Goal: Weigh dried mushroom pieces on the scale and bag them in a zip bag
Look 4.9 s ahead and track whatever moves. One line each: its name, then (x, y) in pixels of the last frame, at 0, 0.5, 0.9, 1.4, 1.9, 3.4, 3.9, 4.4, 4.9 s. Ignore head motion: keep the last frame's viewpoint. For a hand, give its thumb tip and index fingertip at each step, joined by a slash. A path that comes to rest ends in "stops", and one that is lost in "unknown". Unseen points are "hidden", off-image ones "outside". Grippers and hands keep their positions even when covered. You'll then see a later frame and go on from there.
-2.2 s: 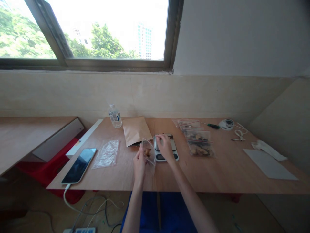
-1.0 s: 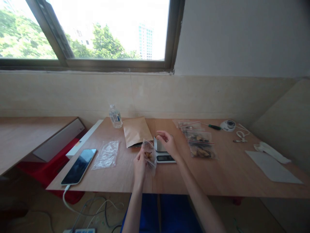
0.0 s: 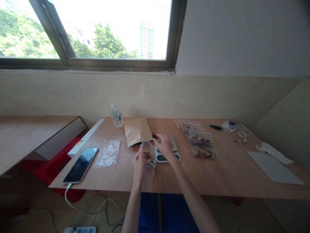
clear zip bag of dried mushrooms: (149, 155) (148, 155) (149, 155) (150, 156) (152, 155) (156, 153) (162, 160) (166, 162) (166, 162)
handful of dried mushroom pieces: (155, 137) (166, 141) (168, 140) (170, 139) (165, 136) hidden hidden hidden hidden
left hand: (143, 149)/(142, 145) (142, 148)/(142, 145) (143, 148)/(143, 145) (145, 148)/(146, 146) (147, 147)/(149, 147) (146, 150)/(143, 142) (148, 150)/(152, 152) (153, 152)/(155, 152) (152, 153)/(152, 153)
right hand: (154, 139)/(153, 139) (164, 143)/(165, 135) (167, 141)/(166, 139) (170, 140)/(170, 140) (163, 137)/(164, 138) (166, 152)/(161, 149) (179, 150)/(171, 151) (181, 154)/(178, 153) (182, 155)/(178, 153)

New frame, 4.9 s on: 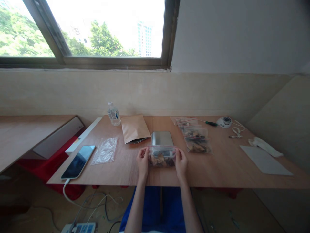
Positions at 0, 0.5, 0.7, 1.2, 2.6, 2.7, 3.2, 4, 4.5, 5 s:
left hand: (148, 149)/(148, 149) (148, 150)/(148, 150) (148, 150)/(148, 150) (151, 151)/(151, 151) (153, 152)/(153, 151) (153, 152)/(153, 151) (155, 153)/(154, 151) stops
right hand: (178, 150)/(174, 149) (178, 150)/(176, 150) (178, 150)/(176, 150) (175, 150)/(174, 149) (172, 151)/(171, 150) (172, 151)/(171, 150) (169, 152)/(168, 150) (168, 153)/(168, 152) (166, 153)/(165, 152) (166, 154)/(165, 153)

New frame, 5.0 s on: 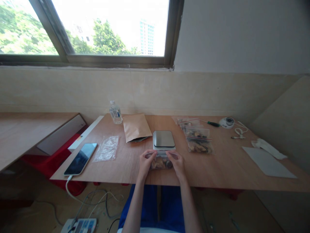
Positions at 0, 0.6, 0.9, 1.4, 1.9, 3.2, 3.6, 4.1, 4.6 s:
right hand: (167, 153)/(166, 153) (165, 154)/(165, 151) (164, 154)/(163, 154) (165, 153)/(164, 154) (163, 154)/(161, 155) stops

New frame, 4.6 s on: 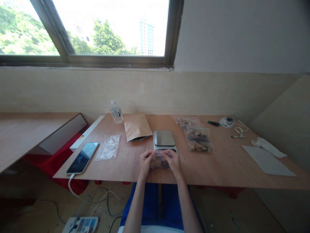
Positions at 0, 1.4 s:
left hand: (155, 152)/(157, 154) (140, 149)/(154, 152)
right hand: (162, 153)/(162, 154) (180, 146)/(173, 152)

